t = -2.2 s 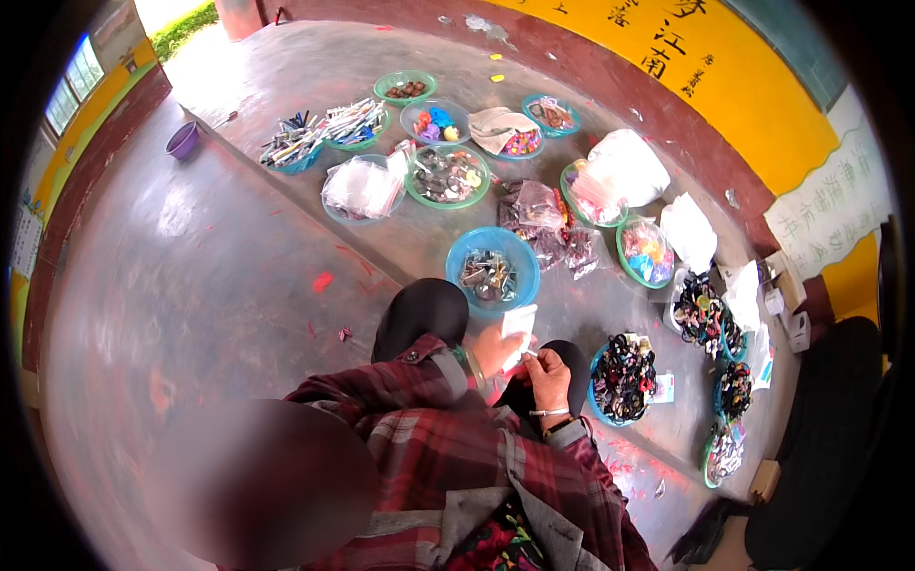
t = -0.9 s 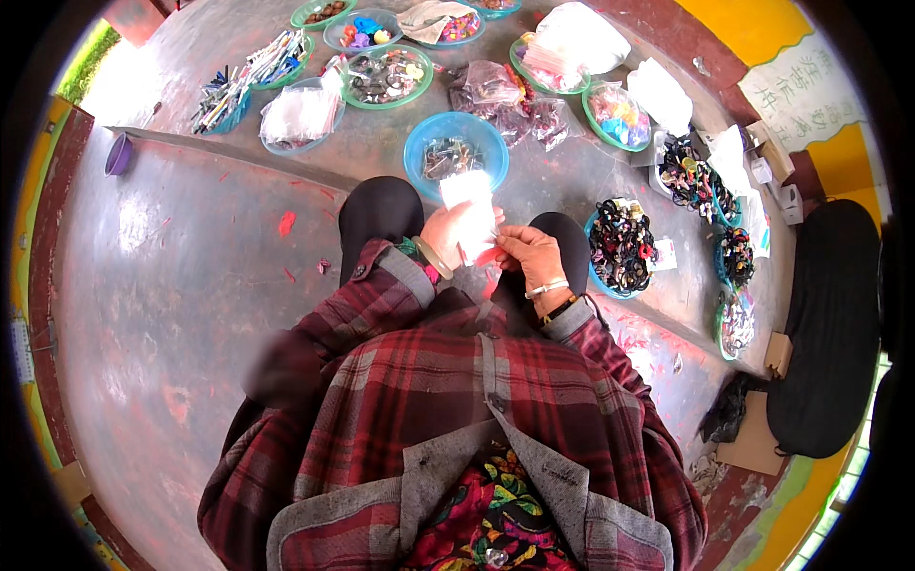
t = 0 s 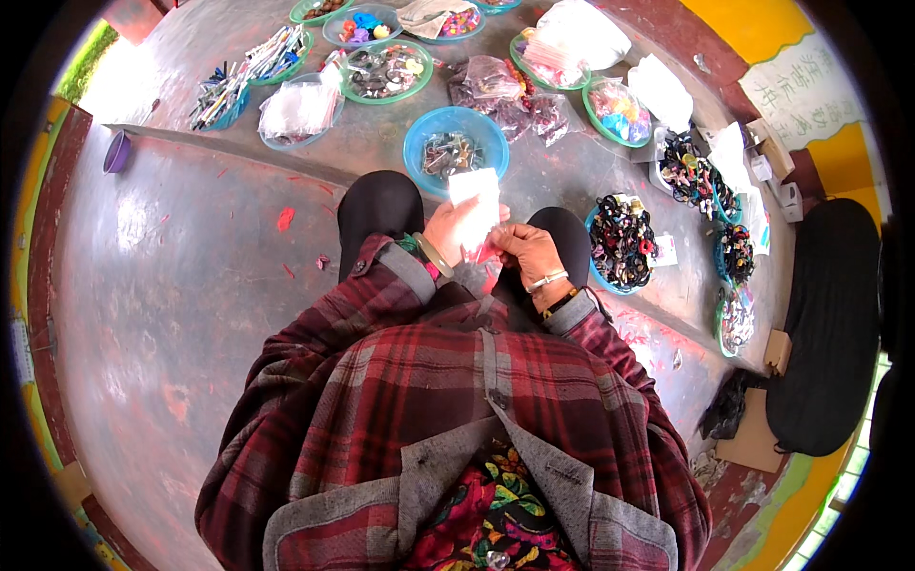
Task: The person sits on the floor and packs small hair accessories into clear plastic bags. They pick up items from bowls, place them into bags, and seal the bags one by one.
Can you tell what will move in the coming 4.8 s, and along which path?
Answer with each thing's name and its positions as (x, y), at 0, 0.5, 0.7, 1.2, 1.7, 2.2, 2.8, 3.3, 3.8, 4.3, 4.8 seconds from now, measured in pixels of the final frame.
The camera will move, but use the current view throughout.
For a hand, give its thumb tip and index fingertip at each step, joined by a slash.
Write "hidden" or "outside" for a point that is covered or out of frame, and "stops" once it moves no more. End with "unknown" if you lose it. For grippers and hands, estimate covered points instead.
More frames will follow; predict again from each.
stack of clear plastic bags: (476, 211) (485, 216) (482, 217) (473, 210) (463, 209) (475, 210) (554, 212) (558, 199) stops
clear bag with red strip: hidden hidden hidden hidden hidden hidden hidden (510, 197) (497, 227) (508, 202) (509, 206)
left hand: (476, 196)/(494, 194) (490, 209)/(504, 204) (484, 206)/(506, 208) (467, 194)/(488, 194) (451, 179)/(478, 179) (460, 181)/(491, 180) (466, 197)/(486, 205) (472, 198)/(485, 196) (485, 227)/(488, 228) (468, 202)/(474, 201) (486, 222)/(491, 223)
right hand: (495, 234)/(493, 238) (503, 223)/(496, 228) (501, 226)/(495, 229) (497, 231)/(487, 229) (526, 241)/(518, 241) (501, 234)/(494, 234) (564, 217)/(562, 232) (544, 216)/(539, 210) (520, 216)/(514, 208) (535, 213)/(509, 218) (523, 220)/(519, 219)

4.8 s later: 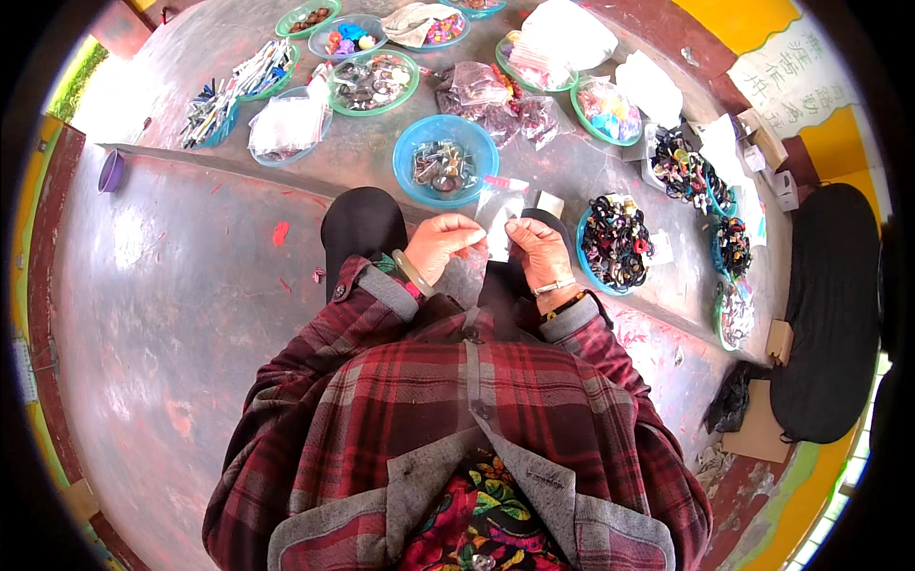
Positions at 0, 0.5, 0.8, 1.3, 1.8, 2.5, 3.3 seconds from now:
clear bag with red strip: (499, 214) (486, 222) (480, 230) (478, 242) (482, 227) (480, 234) (482, 236)
right hand: (514, 227)/(510, 226) (496, 241)/(492, 242) (497, 243)/(494, 244) (498, 243)/(494, 239) (496, 244)/(492, 242) (489, 250)/(487, 248) (487, 254)/(492, 253)

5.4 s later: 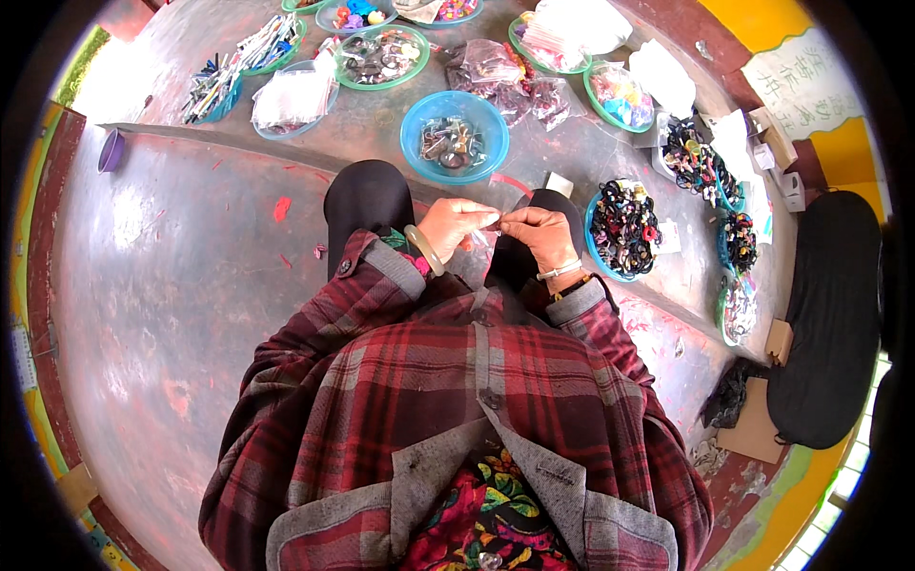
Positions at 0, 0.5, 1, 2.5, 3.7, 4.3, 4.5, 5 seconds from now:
clear bag with red strip: (499, 204) (499, 199) (500, 205) (494, 230) (500, 218) (502, 214) (502, 222) (497, 221)
left hand: (490, 214)/(496, 215) (487, 209)/(491, 210) (489, 213)/(489, 210) (492, 225)/(498, 219) (488, 209)/(497, 205) (494, 213)/(505, 203) (486, 205)/(504, 202) (481, 193)/(500, 195)
right hand: (506, 225)/(503, 220) (506, 225)/(506, 217) (499, 233)/(501, 229) (506, 228)/(508, 223) (525, 213)/(500, 214) (535, 209)/(502, 211) (533, 211)/(498, 214) (537, 205)/(495, 209)

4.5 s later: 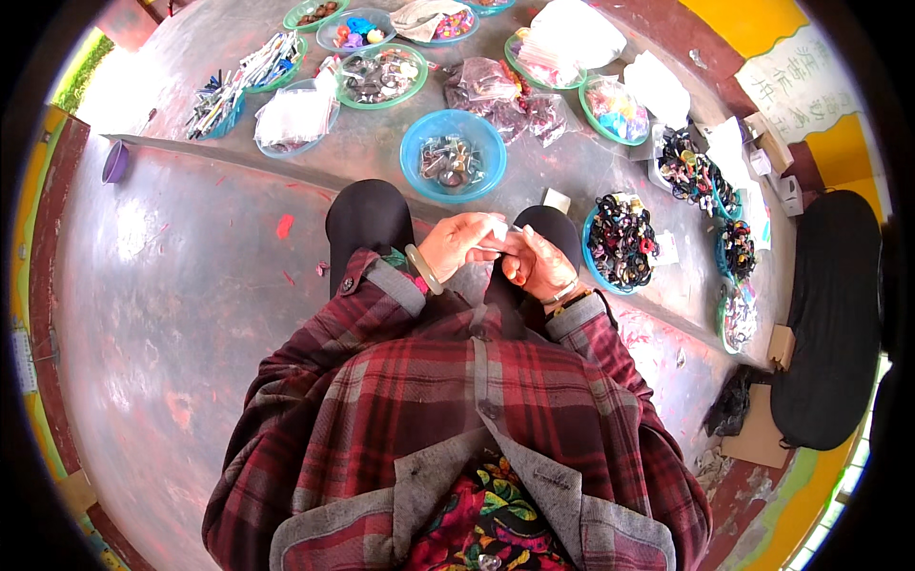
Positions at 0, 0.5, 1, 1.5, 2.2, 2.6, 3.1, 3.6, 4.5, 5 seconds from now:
clear bag with red strip: (499, 238) (494, 237) (494, 226) (494, 222) (482, 226) (482, 236) (478, 232) (473, 222) (482, 226) (484, 226)
black hair tie with flower: hidden hidden hidden hidden hidden hidden hidden hidden (645, 232) (670, 220)
left hand: (483, 222)/(501, 219) (477, 211)/(496, 212) (480, 218)/(488, 210) (475, 213)/(483, 209) (474, 211)/(475, 201) (479, 230)/(488, 222) (478, 236)/(485, 223) stops
right hand: (529, 228)/(495, 231) (533, 221)/(492, 226) (539, 220)/(499, 213) (544, 221)/(503, 211) (512, 239)/(506, 228) (488, 263)/(486, 254) (491, 258)/(493, 245) (498, 252)/(495, 237) (641, 233)/(644, 232) (679, 225)/(679, 220)

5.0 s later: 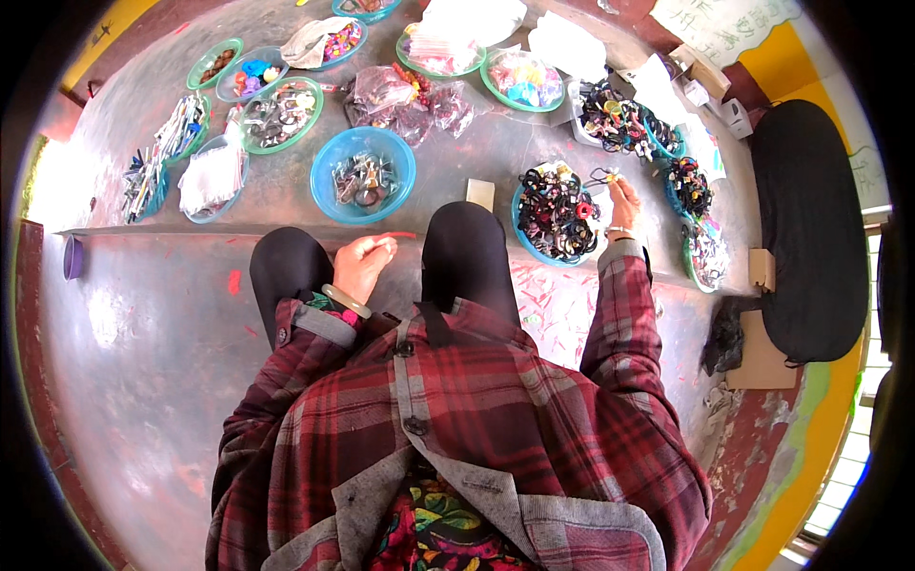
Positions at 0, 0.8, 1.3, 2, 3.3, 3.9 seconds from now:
clear bag with red strip: (397, 241) (400, 242) (402, 240) (406, 251) (405, 265) (402, 260)
black hair tie with flower: (602, 177) (490, 188) (426, 235) (410, 244) (410, 265) (402, 260)
right hand: (612, 180)/(612, 175) (493, 192)/(480, 185) (440, 232)/(424, 225) (416, 234)/(417, 230) (418, 250)/(411, 246) (426, 250)/(413, 234)

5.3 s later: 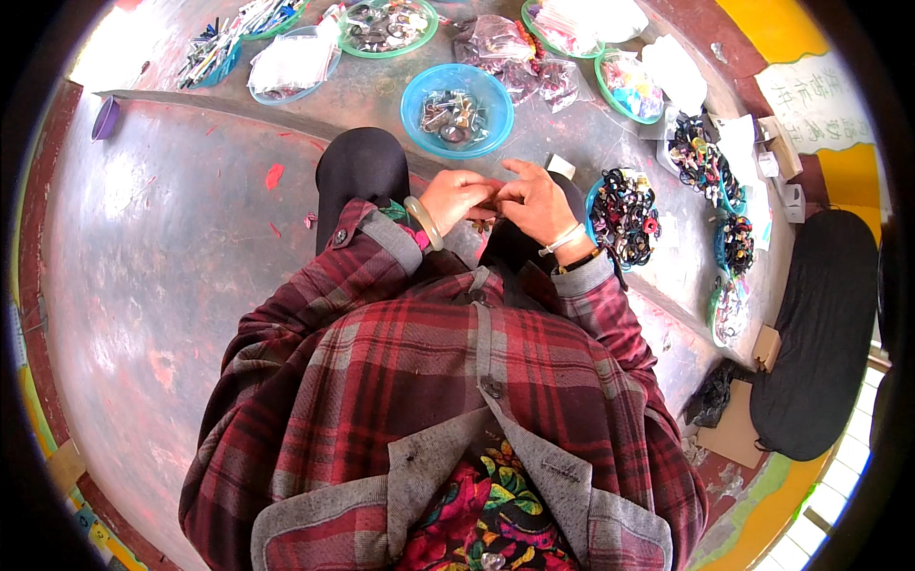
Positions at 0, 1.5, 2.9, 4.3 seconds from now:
clear bag with red strip: (483, 216) (487, 195) stops
left hand: (489, 187)/(499, 189) (472, 169)/(484, 168) stops

